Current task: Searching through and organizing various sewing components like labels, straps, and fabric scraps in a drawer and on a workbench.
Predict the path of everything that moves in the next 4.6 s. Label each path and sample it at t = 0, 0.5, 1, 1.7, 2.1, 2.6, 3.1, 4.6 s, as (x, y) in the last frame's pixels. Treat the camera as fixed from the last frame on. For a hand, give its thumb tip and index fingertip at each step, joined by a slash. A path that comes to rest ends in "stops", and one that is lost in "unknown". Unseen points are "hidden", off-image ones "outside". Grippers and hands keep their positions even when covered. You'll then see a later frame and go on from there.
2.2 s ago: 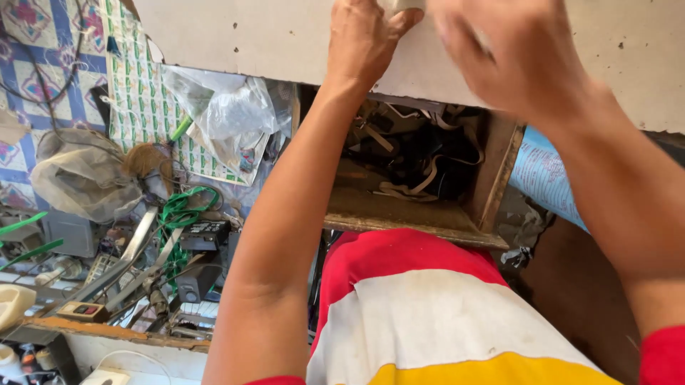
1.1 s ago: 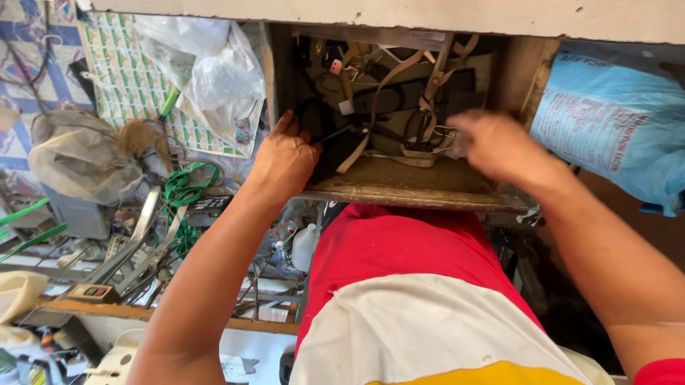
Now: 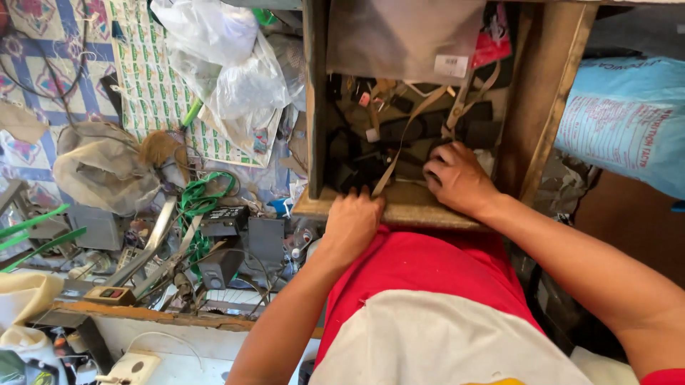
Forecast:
wooden drawer: (433, 118) (437, 123) (435, 117) (435, 117) (435, 117) (433, 118) (432, 136) (430, 142)
translucent plastic bag: (401, 41) (399, 107) (436, 150) (392, 182) (398, 170) (392, 208) stops
red printed packet: (492, 37) (492, 37) (456, 63) (443, 157) (436, 171) stops
brown notebook with barcode: hidden hidden (428, 24) (428, 24) (418, 22) (399, 167) stops
left hand: (373, 206)/(376, 209) (381, 217)/(384, 213) (398, 183)/(403, 173) (407, 183)/(422, 172) (410, 240)/(415, 190) (400, 224)/(405, 213) (393, 246)/(400, 238) (391, 243)/(400, 234)
right hand: (429, 176)/(429, 167) (422, 173)/(426, 171) (445, 101)/(462, 56) (452, 142)/(448, 133) (431, 29)/(436, 39) (434, 194)/(436, 183) (435, 200)/(438, 191) (457, 63)/(453, 51)

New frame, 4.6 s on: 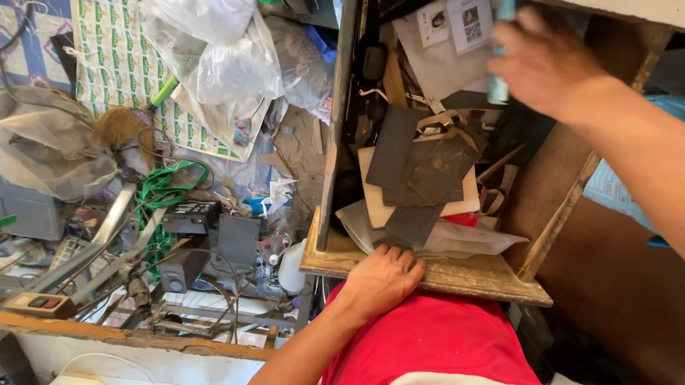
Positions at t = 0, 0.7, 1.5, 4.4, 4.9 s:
wooden drawer: (460, 160) (466, 147) (466, 147) (438, 162) (447, 162)
blue floral sheet: (501, 53) (415, 200) (409, 179) stops
beige pattern sheet with ID cards: (449, 45) (449, 45) (404, 188) stops
left hand: (407, 271)/(417, 262) (416, 182)/(420, 136) (400, 196)/(371, 181) (395, 259)/(385, 263) (387, 262)/(385, 263)
right hand: (509, 75)/(503, 61) (463, 94)/(477, 83) (475, 212)/(469, 214) unknown

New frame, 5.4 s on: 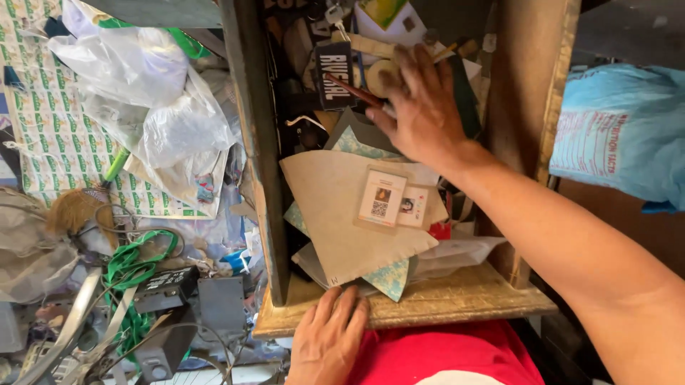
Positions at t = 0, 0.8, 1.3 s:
wooden drawer: (401, 171) (393, 159) (410, 157)
beige pattern sheet with ID cards: (359, 212) (359, 212) (369, 197)
red-brown handled tool: (359, 93) (349, 41) hidden
round tan disc: (382, 77) (382, 29) hidden
left hand: (357, 314)/(361, 300) (354, 314)/(363, 299) (383, 318)/(371, 305)
right hand: (368, 113)/(380, 75) (390, 132)/(377, 95) (364, 251)/(337, 212)

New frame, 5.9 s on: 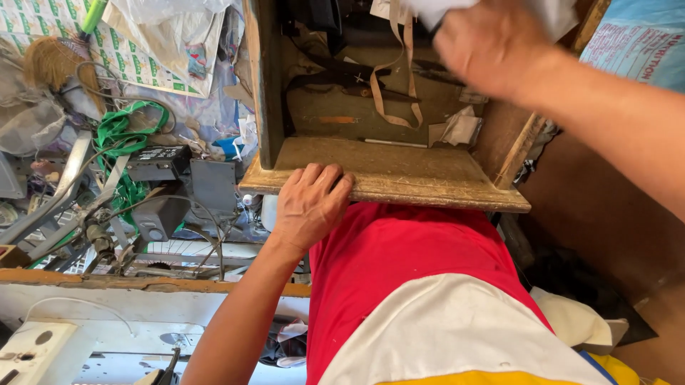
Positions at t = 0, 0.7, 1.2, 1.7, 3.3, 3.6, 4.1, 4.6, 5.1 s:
wooden drawer: (396, 96) (405, 101) (401, 104) (403, 109) (441, 46) stops
translucent plastic bag: (492, 13) (438, 49) (438, 49) (438, 49) (409, 124) (397, 114) stops
black fabric with beige straps: (391, 53) hidden hidden hidden outside (449, 13) (429, 19) (456, 38) (456, 38)
small pale scrap: (458, 128) (426, 130) (457, 133) hidden hidden hidden hidden hidden hidden
left hand: (338, 179)/(345, 180) (348, 184)/(347, 179) (337, 179)/(342, 180) (349, 188)/(348, 176) (369, 132)/(361, 113) (366, 20)/outside (396, 95)/(401, 67) (382, 93)/(385, 78) (350, 28)/outside
right hand: (446, 48)/(468, 50) (422, 123)/(411, 120) (461, 132)/(456, 135) unknown

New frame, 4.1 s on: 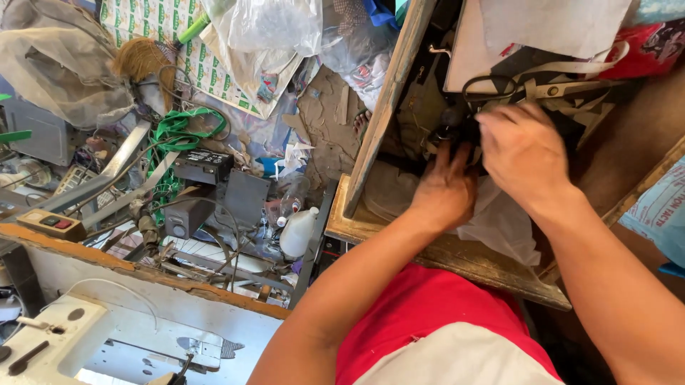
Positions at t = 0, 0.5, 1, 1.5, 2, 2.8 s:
white paper sheets: (546, 27) (566, 18) (576, 11) outside outside (551, 2)
black fabric with beige straps: (498, 123) (513, 139) stops
black number 15 label: hidden hidden (481, 21) (484, 32) (464, 79) hidden
left hand: (467, 186)/(475, 164) (458, 183)/(462, 172) (440, 123)/(449, 94) (465, 97)/(482, 49) (451, 149)/(457, 101) (435, 149)/(457, 123)
right hand: (486, 125)/(478, 120) (499, 77)/(513, 76) (532, 54)/(539, 38) (527, 51)/(531, 37) (524, 56)/(526, 41) (464, 117)/(461, 111)

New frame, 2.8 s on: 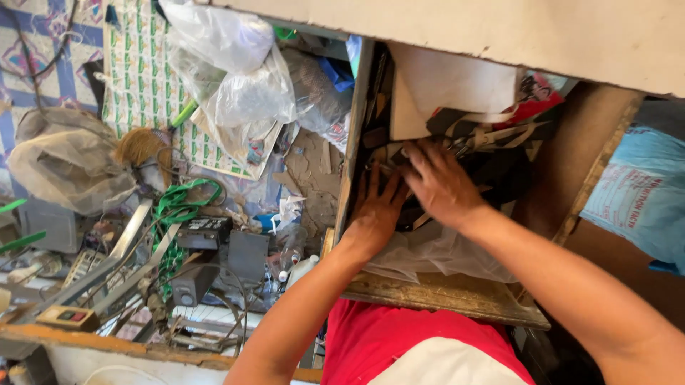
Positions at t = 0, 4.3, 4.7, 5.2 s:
wooden drawer: (471, 187) (471, 187) (471, 187) (417, 86)
small pale and dark block: hidden (568, 32) (447, 95) hidden
left hand: (398, 203)/(410, 180) (469, 172)/(458, 180) (438, 201)/(434, 201) unknown
right hand: (412, 177)/(409, 172) (546, 63)/outside (453, 114)/(439, 80) (414, 101)/(403, 70)

